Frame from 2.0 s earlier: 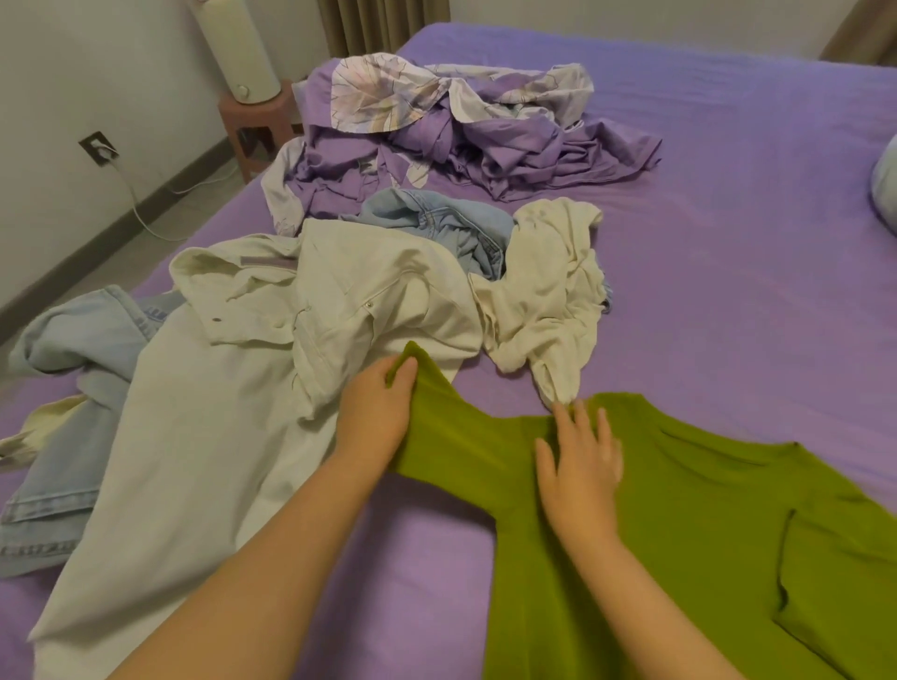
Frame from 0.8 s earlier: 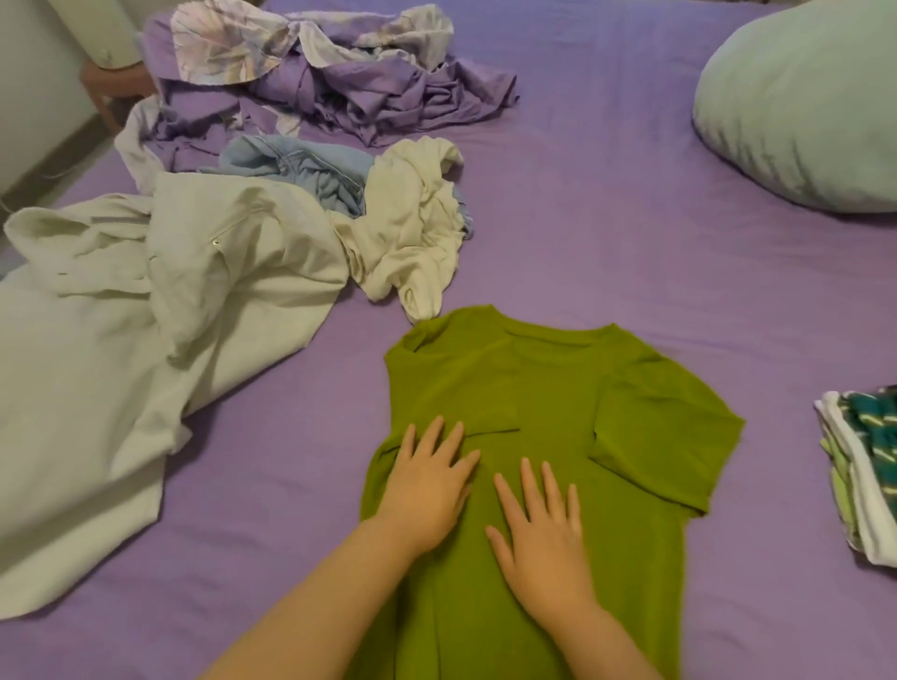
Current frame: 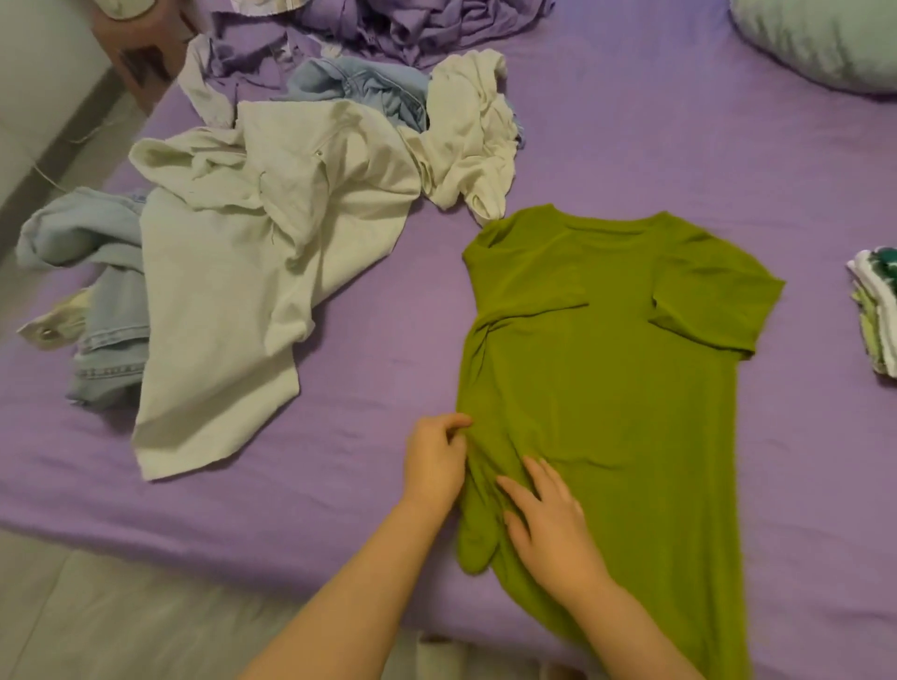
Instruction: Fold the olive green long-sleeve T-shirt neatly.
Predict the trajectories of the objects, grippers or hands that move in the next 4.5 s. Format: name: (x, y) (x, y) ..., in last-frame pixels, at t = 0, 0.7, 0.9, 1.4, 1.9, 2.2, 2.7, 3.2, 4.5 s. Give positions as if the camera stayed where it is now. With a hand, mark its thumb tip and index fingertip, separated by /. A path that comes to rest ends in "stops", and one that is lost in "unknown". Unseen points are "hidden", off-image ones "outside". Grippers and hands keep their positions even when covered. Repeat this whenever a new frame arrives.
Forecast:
olive green long-sleeve T-shirt: (610, 414) (593, 433) (588, 445) (593, 441) (594, 441) (576, 429) (589, 430) (592, 417) (609, 398)
left hand: (455, 439)/(466, 420) (446, 521)/(440, 468) (392, 524)/(405, 471) (425, 558)/(438, 530) (488, 582)/(473, 565) (642, 609)/(644, 591) (713, 591)/(727, 541) (700, 627)/(725, 561) (600, 492)/(561, 468)
right hand: (504, 505)/(493, 464) (512, 536)/(514, 525) (511, 525)/(517, 502) (502, 575)/(494, 520) (579, 588)/(571, 564) (701, 605)/(728, 562) (745, 543)/(745, 520) (724, 495)/(738, 450) (659, 479)/(662, 483)

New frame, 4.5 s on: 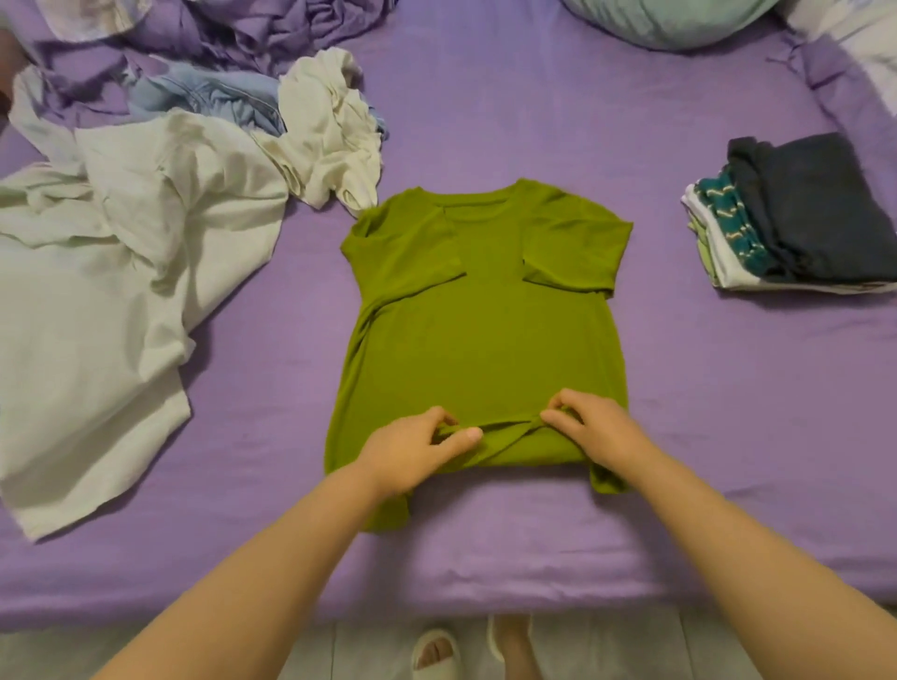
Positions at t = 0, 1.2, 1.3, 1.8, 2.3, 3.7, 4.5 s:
olive green long-sleeve T-shirt: (484, 351) (485, 276) (482, 279) (483, 261) (488, 256) (473, 280) (432, 253)
left hand: (478, 435)/(455, 425) (404, 237)/(405, 221) (391, 235)/(392, 226) (384, 178)/(390, 183) (400, 195)/(408, 182) (618, 376)/(601, 344) (453, 295)/(447, 293)
right hand: (541, 414)/(547, 417) (553, 200)/(554, 193) (557, 221)/(554, 207) (584, 197)/(577, 182) (576, 208)/(580, 184) (575, 235)/(603, 189) (479, 187)/(496, 139)

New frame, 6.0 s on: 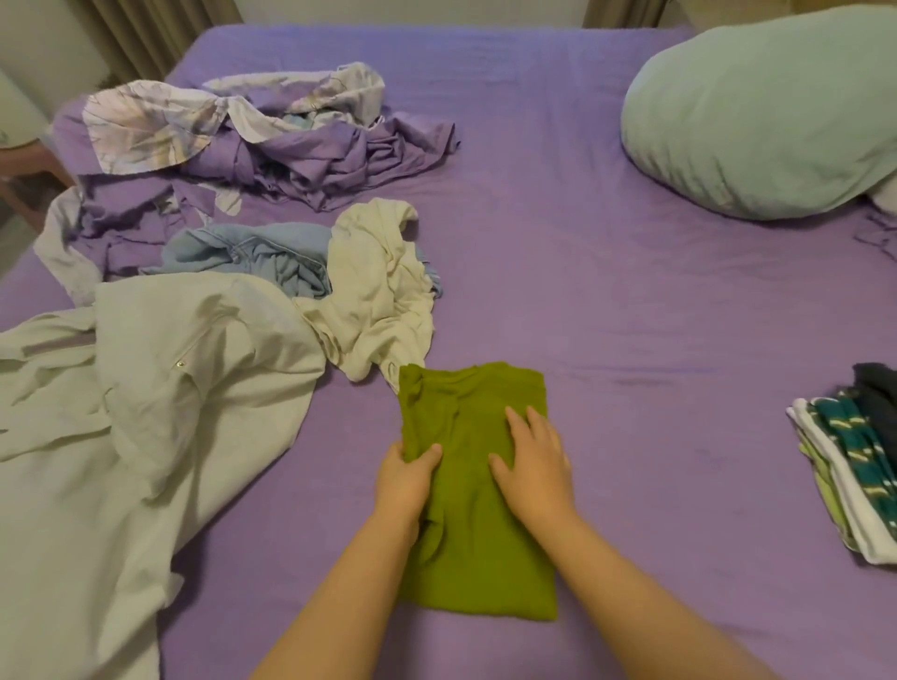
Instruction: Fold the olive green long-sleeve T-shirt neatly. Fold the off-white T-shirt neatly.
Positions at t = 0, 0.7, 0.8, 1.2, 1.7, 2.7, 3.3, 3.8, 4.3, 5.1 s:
olive green long-sleeve T-shirt: (474, 491) outside outside outside outside outside stops
off-white V-neck T-shirt: (376, 290) (376, 290) (376, 290) (376, 290) (376, 290) (376, 290) (376, 290) (381, 294) (419, 257) hidden
left hand: (440, 447)/(431, 439) (668, 338)/(661, 313) (759, 362)/(759, 335) outside outside (734, 486)/(704, 436) (376, 390)/(372, 363) (360, 345)/(363, 328) (348, 203)/(355, 210) unknown
right hand: (491, 448)/(512, 401) (790, 411)/(788, 371) outside/(890, 368) outside outside (866, 466)/(830, 428) (476, 395)/(464, 380) (414, 369)/(410, 372) (483, 186)/(482, 187) unknown

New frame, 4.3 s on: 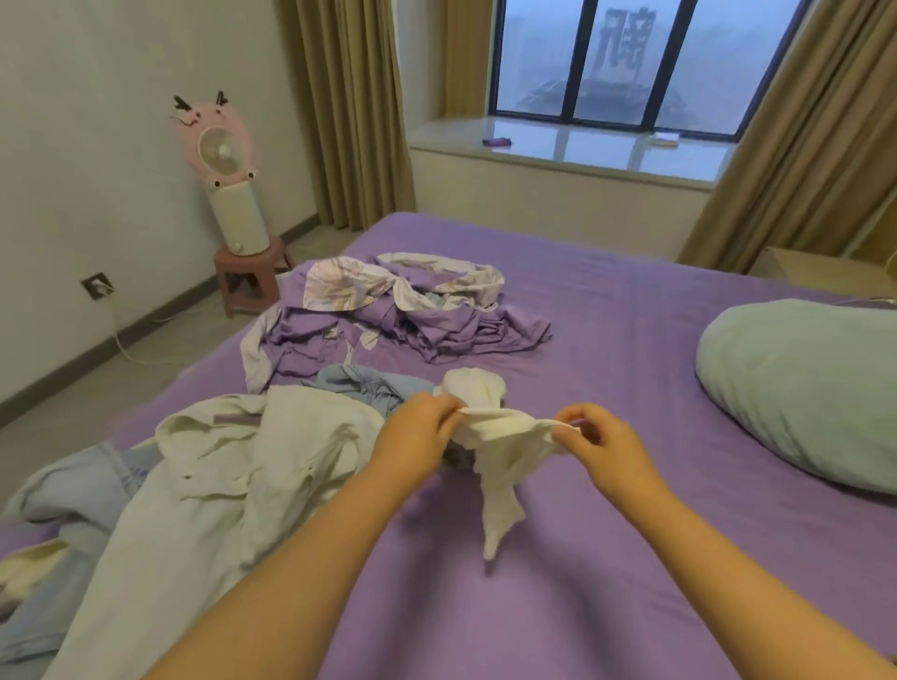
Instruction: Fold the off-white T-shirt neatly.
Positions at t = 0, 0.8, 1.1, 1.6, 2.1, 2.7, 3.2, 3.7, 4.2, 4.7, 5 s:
off-white V-neck T-shirt: (498, 442) outside outside hidden outside outside hidden hidden hidden hidden hidden

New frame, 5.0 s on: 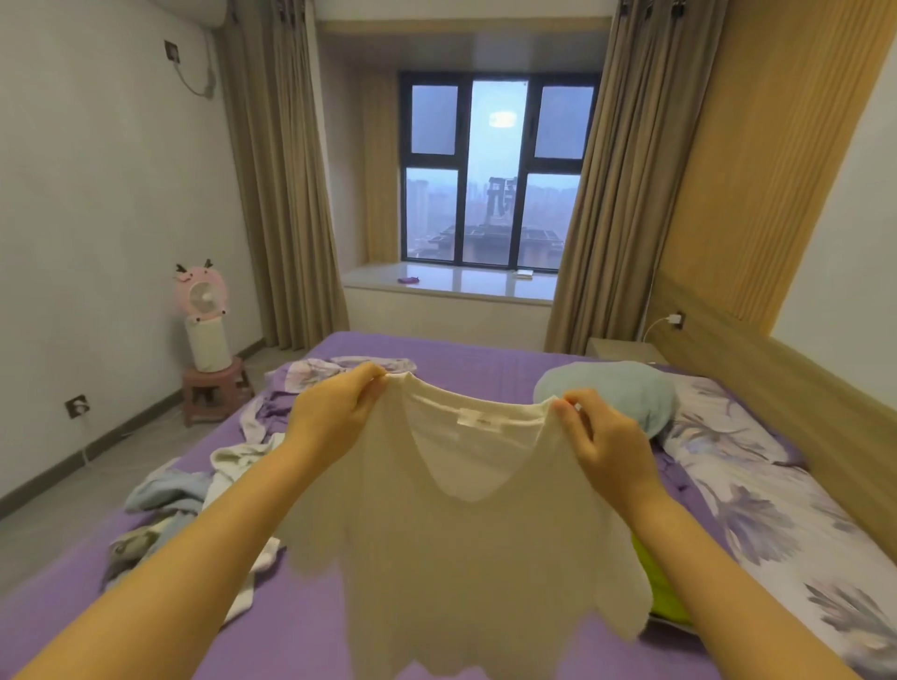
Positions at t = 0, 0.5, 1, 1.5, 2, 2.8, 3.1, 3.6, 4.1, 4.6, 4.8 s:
off-white V-neck T-shirt: (465, 547) (439, 539) (429, 550) (436, 545) (443, 562) (460, 572) (443, 569) (440, 576) (448, 590) (436, 582) (431, 570)
left hand: (379, 373)/(378, 376) (397, 435)/(393, 443) (404, 479)/(406, 486) (407, 481)/(411, 477) (453, 511)/(462, 501) (490, 503)/(491, 503) (500, 523)/(502, 515) (511, 574)/(515, 557) (465, 559)/(468, 543) (378, 518)/(369, 513) (374, 496)/(370, 500)
right hand: (561, 402)/(561, 412) (494, 458)/(507, 463) (482, 504)/(480, 508) (489, 489)/(498, 499) (495, 516)/(500, 514) (536, 531)/(547, 538) (533, 531)/(544, 539) (527, 565)/(540, 550) (494, 554)/(499, 538) (406, 524)/(407, 505) (391, 520)/(393, 503)

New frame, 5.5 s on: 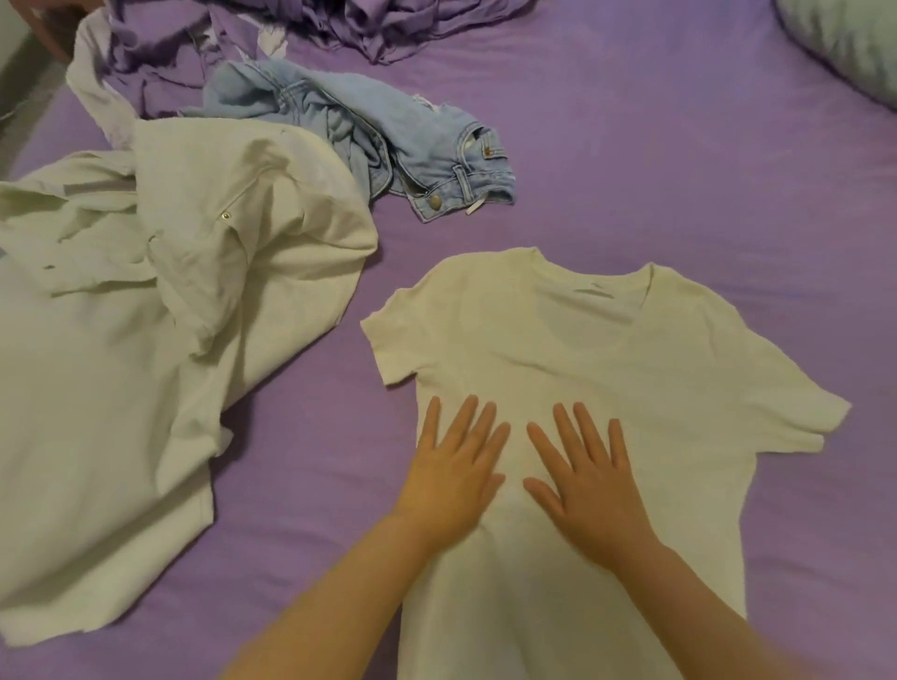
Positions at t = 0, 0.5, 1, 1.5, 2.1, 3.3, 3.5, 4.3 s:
off-white V-neck T-shirt: (582, 470) (564, 503) (583, 503) (579, 508) (591, 521) (581, 543) (579, 530) (587, 531)
left hand: (497, 472)/(496, 426) (638, 648)/(624, 575) (746, 486)/(762, 480) (751, 493)/(768, 457) (712, 671)/(716, 607) (403, 658)/(413, 619) (358, 672)/(372, 628) outside/(537, 670)
right hand: (530, 474)/(537, 426) (689, 602)/(698, 552) (721, 654)/(731, 622) (749, 671)/(760, 677) outside outside/(484, 649) outside outside/(576, 632)

